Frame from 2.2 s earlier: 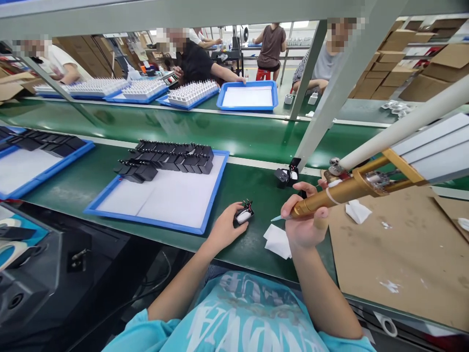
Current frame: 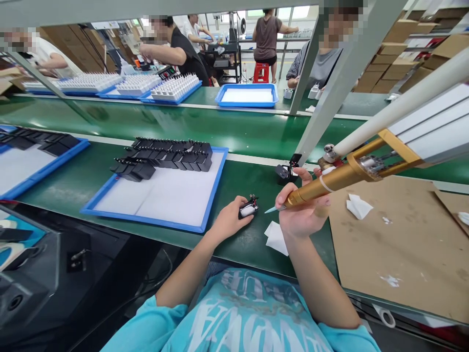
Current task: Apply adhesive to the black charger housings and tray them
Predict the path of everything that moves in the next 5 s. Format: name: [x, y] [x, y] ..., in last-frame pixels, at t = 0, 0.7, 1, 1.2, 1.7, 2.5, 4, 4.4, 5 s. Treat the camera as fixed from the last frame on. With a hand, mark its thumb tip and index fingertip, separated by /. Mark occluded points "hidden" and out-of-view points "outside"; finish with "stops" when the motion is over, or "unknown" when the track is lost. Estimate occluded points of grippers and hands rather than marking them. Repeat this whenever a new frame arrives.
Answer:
gold and silver adhesive dispenser: [372, 163] [379, 174] [377, 173] [378, 174] [383, 176] [383, 178] [338, 187] [327, 188] [338, 188]
black charger housing: [248, 208] [248, 203] [249, 204] [248, 208] [230, 201] [201, 190] hidden hidden hidden
black charger housing: hidden hidden hidden hidden hidden [351, 143] hidden hidden [306, 126]
left hand: [252, 217]/[249, 204] [250, 205]/[256, 198] [251, 207]/[257, 195] [254, 208]/[257, 197] [257, 214]/[257, 208] [204, 189]/[198, 173] [286, 168]/[285, 158] unknown
right hand: [329, 194]/[314, 173] [339, 201]/[326, 183] [339, 201]/[327, 181] [339, 201]/[326, 182] [339, 202]/[326, 183] [340, 203]/[328, 179] [332, 210]/[319, 186] [322, 220]/[313, 186] [330, 210]/[320, 189]

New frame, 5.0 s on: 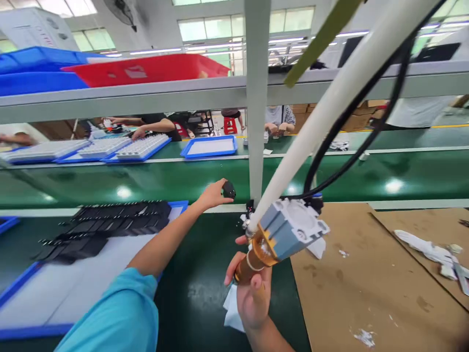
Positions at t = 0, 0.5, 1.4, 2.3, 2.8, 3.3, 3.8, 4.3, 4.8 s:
gold and silver adhesive dispenser: [263, 246] [280, 241] [273, 239] [259, 242] [249, 246] [258, 236] [275, 234] [278, 235] [279, 235]
black charger housing: [229, 190] [169, 287] [178, 300] [167, 317] [183, 305] [179, 295] [178, 283] [180, 294] [181, 304]
left hand: [230, 206]/[226, 193] [203, 281]/[196, 257] [210, 296]/[207, 275] [208, 305]/[204, 287] [218, 298]/[218, 273] [214, 288]/[213, 263] [212, 268]/[216, 252] [207, 278]/[216, 252] [208, 272]/[223, 266]
right hand: [254, 278]/[251, 250] [249, 283]/[250, 248] [239, 273]/[239, 241] [225, 279]/[222, 247] [216, 280]/[211, 254] [234, 276]/[225, 242] [248, 268]/[242, 242] [251, 270]/[246, 244] [251, 269]/[246, 242]

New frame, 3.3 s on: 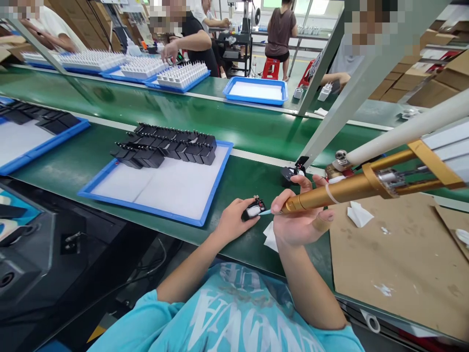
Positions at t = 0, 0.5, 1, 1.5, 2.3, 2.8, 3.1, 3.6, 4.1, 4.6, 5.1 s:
gold and silver adhesive dispenser: [390, 177] [397, 183] [393, 186] [396, 186] [393, 184] [391, 184] [393, 186] [396, 187] [400, 185] [401, 187] [395, 185]
black charger housing: [253, 210] [249, 201] [251, 209] [255, 216] [254, 222] [253, 215] [247, 212] [230, 201] [150, 159] hidden hidden
black charger housing: [287, 175] [287, 175] [287, 175] [287, 175] [287, 175] [287, 175] [287, 175] [287, 175] [287, 175] [287, 176] [261, 187]
left hand: [257, 218]/[258, 200] [259, 204]/[260, 193] [254, 210]/[264, 192] [259, 204]/[269, 204] [261, 230]/[263, 222] [259, 219]/[258, 208] [245, 196]/[252, 197] [226, 193]/[229, 183] [167, 158]/[161, 145] [280, 190]/[290, 165] [261, 199]/[270, 178]
right hand: [333, 208]/[314, 178] [340, 207]/[329, 184] [342, 210]/[329, 188] stops

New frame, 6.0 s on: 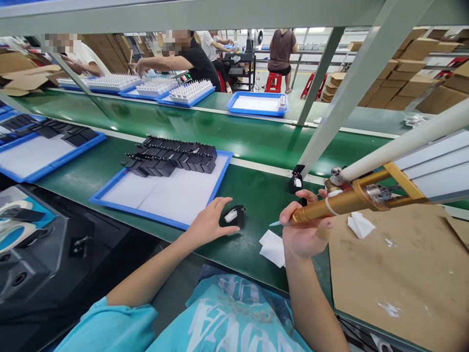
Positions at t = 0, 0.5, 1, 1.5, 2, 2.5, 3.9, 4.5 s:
gold and silver adhesive dispenser: [378, 193] [378, 192] [378, 193] [377, 192] [375, 193] [360, 183] [354, 185] [371, 189]
black charger housing: [234, 217] [242, 211] [238, 216] [237, 215] [237, 218] [240, 224] [249, 221] [243, 212]
left hand: [238, 227]/[234, 202] [251, 221]/[245, 208] [246, 226]/[254, 208] [253, 215]/[251, 209] [238, 228]/[240, 203] [246, 231]/[241, 219] [255, 230]/[253, 214] [250, 215]/[252, 201]
right hand: [329, 216]/[321, 193] [329, 216]/[321, 193] [328, 215]/[321, 194] [328, 215]/[321, 193] [323, 216]/[314, 192] [301, 209]/[294, 185] [301, 214]/[288, 188] [322, 215]/[310, 191]

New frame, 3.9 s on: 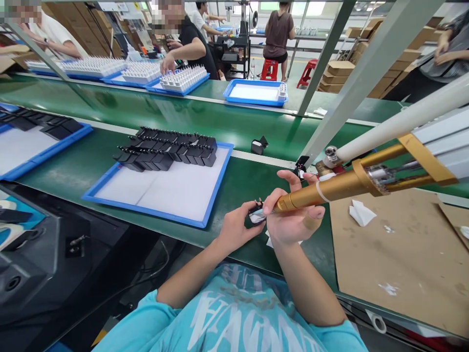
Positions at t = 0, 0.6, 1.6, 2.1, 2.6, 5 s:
gold and silver adhesive dispenser: [381, 174] [392, 178] [388, 182] [388, 181] [388, 182] hidden
black charger housing: [256, 214] [248, 205] [250, 218] hidden hidden hidden
black charger housing: [258, 147] [258, 147] [258, 147] [258, 147] [258, 147] [208, 117]
left hand: [262, 223]/[259, 206] [255, 208]/[256, 193] [259, 214]/[266, 210] [255, 220]/[260, 211] [259, 217]/[261, 209] [210, 133]/[213, 116]
right hand: [321, 206]/[304, 179] [339, 205]/[324, 182] [341, 206]/[328, 186] stops

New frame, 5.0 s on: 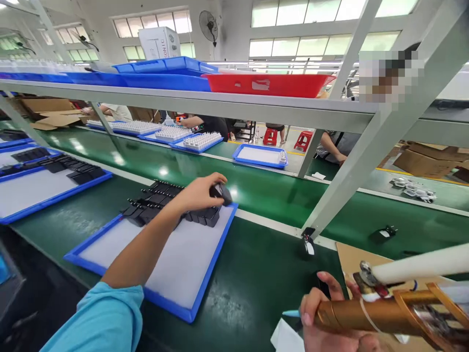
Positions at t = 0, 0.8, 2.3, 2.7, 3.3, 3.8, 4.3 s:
gold and silver adhesive dispenser: hidden [423, 311] [432, 330] [430, 326] [428, 328] [428, 313] [431, 316]
black charger housing: [221, 194] [247, 333] [264, 342] [265, 334] [273, 341] [262, 322] [271, 327]
left hand: [219, 200]/[224, 185] [247, 324]/[246, 286] [262, 339]/[256, 314] [267, 334]/[260, 307] [278, 339]/[274, 307] [262, 328]/[263, 292] [259, 320]/[273, 296]

